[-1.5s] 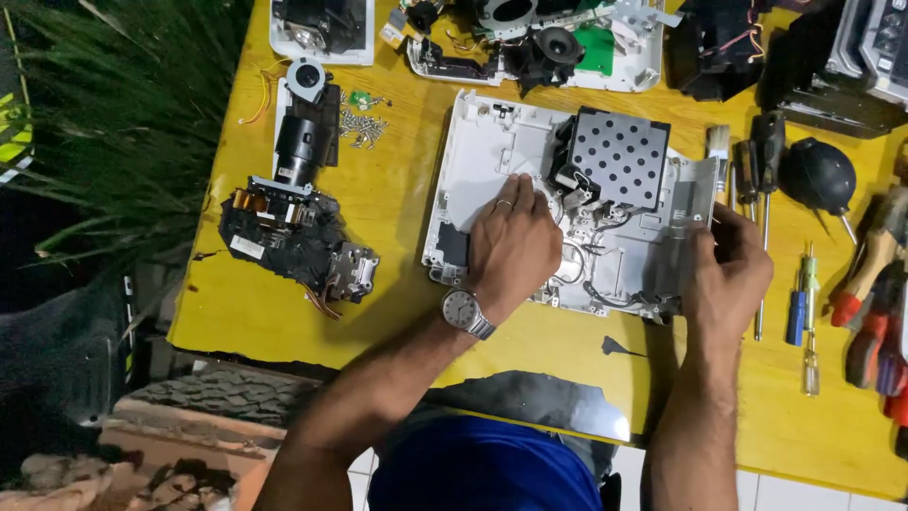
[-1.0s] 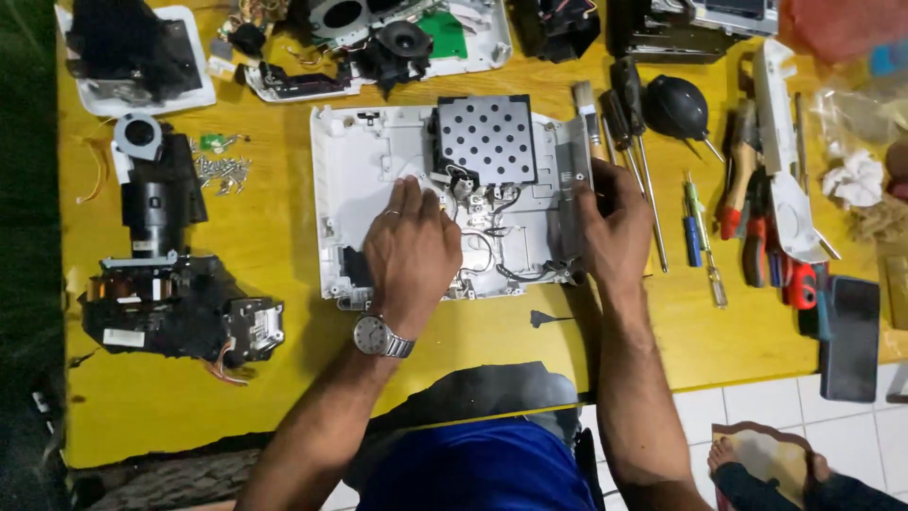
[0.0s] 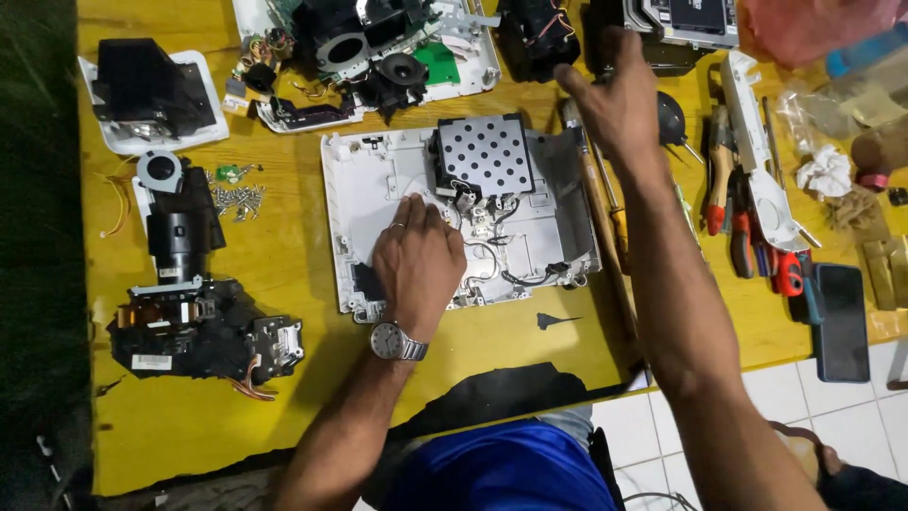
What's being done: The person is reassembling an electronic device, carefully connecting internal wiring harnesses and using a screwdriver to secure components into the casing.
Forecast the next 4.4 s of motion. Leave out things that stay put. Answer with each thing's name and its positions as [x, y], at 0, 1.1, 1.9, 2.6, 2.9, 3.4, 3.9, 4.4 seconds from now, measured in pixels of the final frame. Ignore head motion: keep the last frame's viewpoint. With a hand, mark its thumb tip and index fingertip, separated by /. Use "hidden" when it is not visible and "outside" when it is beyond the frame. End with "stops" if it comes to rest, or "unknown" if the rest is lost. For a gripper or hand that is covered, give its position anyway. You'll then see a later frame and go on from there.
black plastic housing with wires: [538, 38] [518, 151] [454, 254] [472, 273] [462, 290] [476, 292] [469, 283] [458, 291]
left hand: [450, 227]/[431, 206] [406, 201]/[414, 190] [453, 278]/[372, 209] [494, 371]/[406, 298] [427, 365]/[403, 312] [409, 356]/[408, 317] [356, 336]/[366, 318] [207, 168]/[233, 148]
right hand: [558, 67]/[607, 33] [560, 202]/[573, 95] [498, 283]/[503, 176] [506, 236]/[491, 206] [494, 273]/[485, 221] [519, 296]/[509, 233] [481, 252]/[471, 216] [458, 269]/[443, 239]

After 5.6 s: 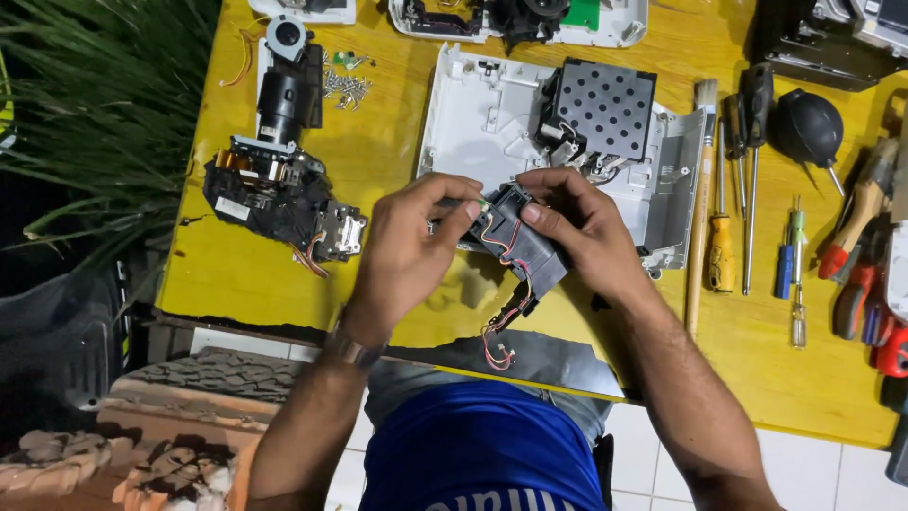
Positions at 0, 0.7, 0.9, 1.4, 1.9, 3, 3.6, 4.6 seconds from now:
black plastic housing with wires: [522, 241] [499, 243] [497, 230] [490, 218] [485, 215] [480, 214] [481, 214] [493, 220]
small green circuit board: [481, 207] [458, 209] [455, 202] [447, 196] stops
left hand: [469, 206]/[480, 198] [443, 208]/[455, 203] [441, 201]/[454, 195] [435, 198]/[442, 193] [432, 202]/[442, 197] [436, 203]/[445, 200] [439, 204]/[447, 204] [434, 207]/[441, 196]
right hand: [522, 217]/[520, 181] [497, 222]/[502, 186] [504, 205]/[499, 173] [497, 202]/[494, 166] [447, 225]/[464, 205] [457, 212]/[461, 214] [455, 215]/[464, 217] [484, 258]/[494, 186]

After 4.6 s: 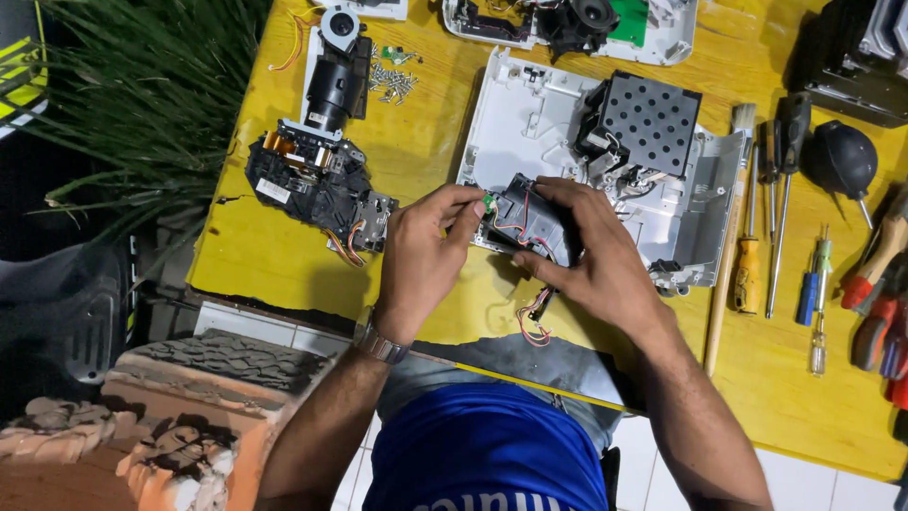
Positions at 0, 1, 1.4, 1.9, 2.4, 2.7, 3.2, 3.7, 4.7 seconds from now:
left hand: [478, 207]/[485, 197] [487, 203]/[484, 208] [489, 204]/[488, 207] [490, 201]/[484, 213] [484, 204]/[482, 213] [484, 201]/[479, 212] [477, 209]/[485, 197] [496, 218]/[494, 196] [493, 220]/[492, 191]
right hand: [521, 262]/[538, 192] [524, 259]/[539, 193] [521, 261]/[538, 196] [521, 262]/[537, 194] [515, 260]/[518, 202] [515, 257]/[502, 213] [519, 257]/[504, 209] [525, 254]/[509, 208] [523, 254]/[504, 201]

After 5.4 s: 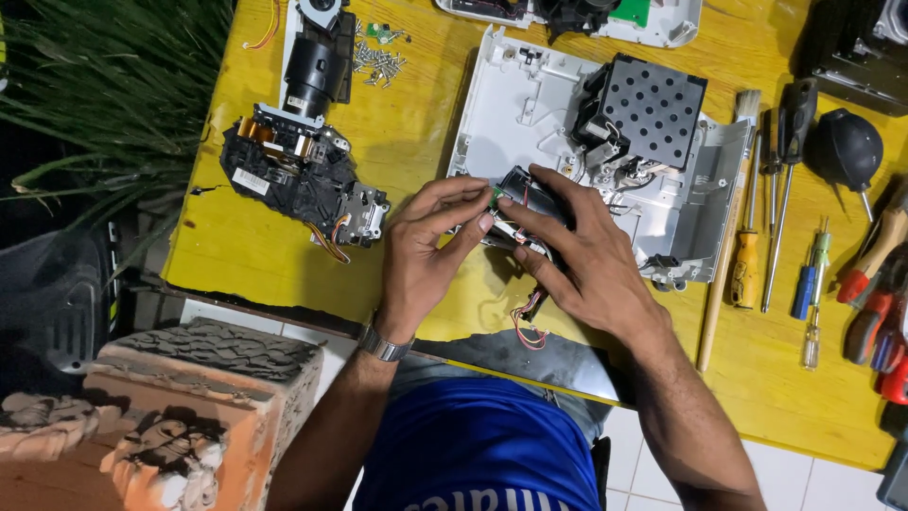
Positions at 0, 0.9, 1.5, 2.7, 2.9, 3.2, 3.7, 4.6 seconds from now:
left hand: [492, 218]/[494, 191] [462, 215]/[475, 187] [363, 66]/[383, 71] [401, 40]/[391, 39] [438, 83]/[429, 102] [477, 201]/[473, 197] [483, 197]/[486, 194] [484, 201]/[495, 193]

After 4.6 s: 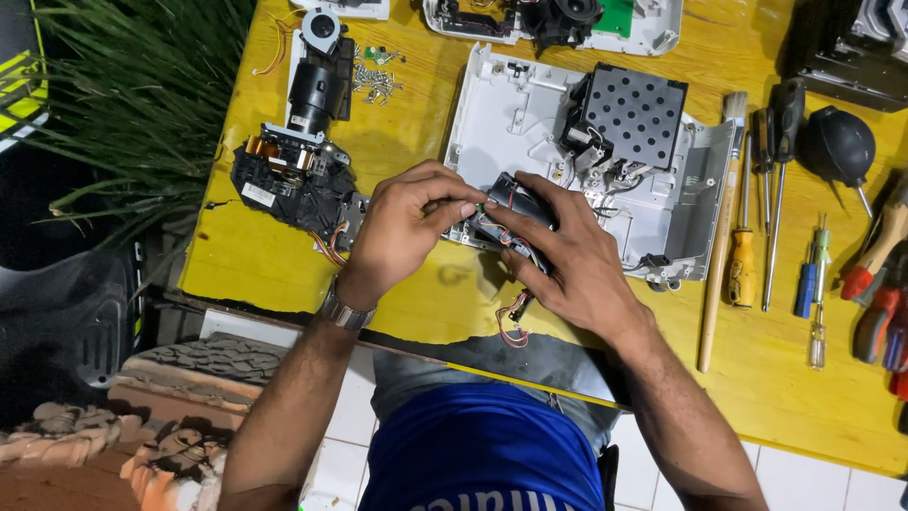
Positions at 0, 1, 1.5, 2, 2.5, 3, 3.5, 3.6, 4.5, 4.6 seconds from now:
yellow-handled screwdriver: [743, 237] [743, 237] [743, 237] [763, 233] [855, 182] [600, 170] [596, 167] [594, 168] [518, 118] [533, 109]
left hand: [472, 203]/[482, 196] [474, 214]/[480, 199] [476, 222]/[479, 196] [482, 223]/[486, 194] [479, 226]/[487, 193] [476, 222]/[479, 191] [476, 224]/[480, 191] [477, 224]/[479, 191] [486, 215]/[485, 184] [486, 215]/[485, 184]
right hand: [507, 254]/[491, 205] [504, 259]/[522, 179] [752, 211]/[763, 208] [749, 262]/[775, 258] outside [651, 128]/[686, 78] [647, 126]/[686, 72] [638, 124]/[677, 73] [481, 149]/[495, 25] [475, 159]/[534, 26]

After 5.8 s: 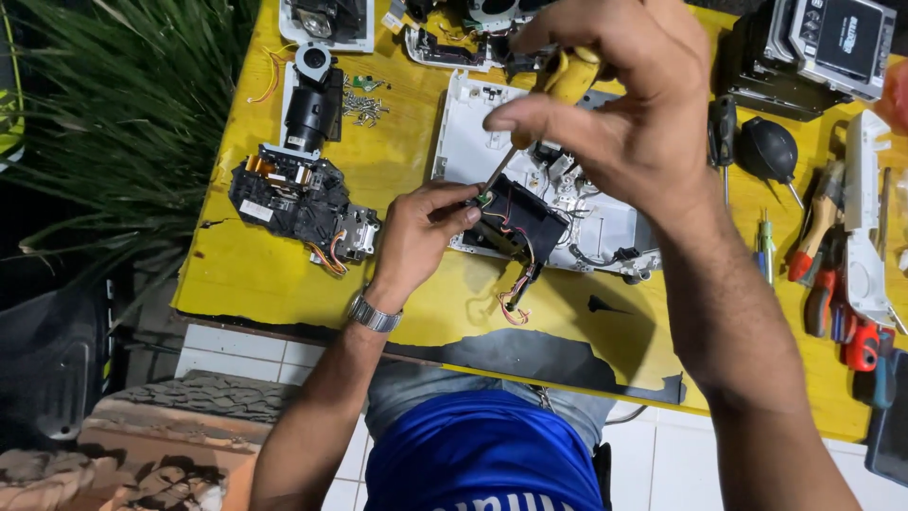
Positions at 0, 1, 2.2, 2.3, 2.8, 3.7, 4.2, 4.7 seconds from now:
yellow-handled screwdriver: [542, 114] [517, 89] [516, 81] [513, 88] [503, 80] [516, 73] [508, 69] [766, 118]
right hand: [485, 120]/[526, 54] [484, 78]/[572, 61] [510, 83]/[491, 22] [511, 88]/[482, 19] [489, 88]/[501, 18] [511, 64]/[493, 16] [483, 51]/[521, 23] [774, 128]/[837, 143]

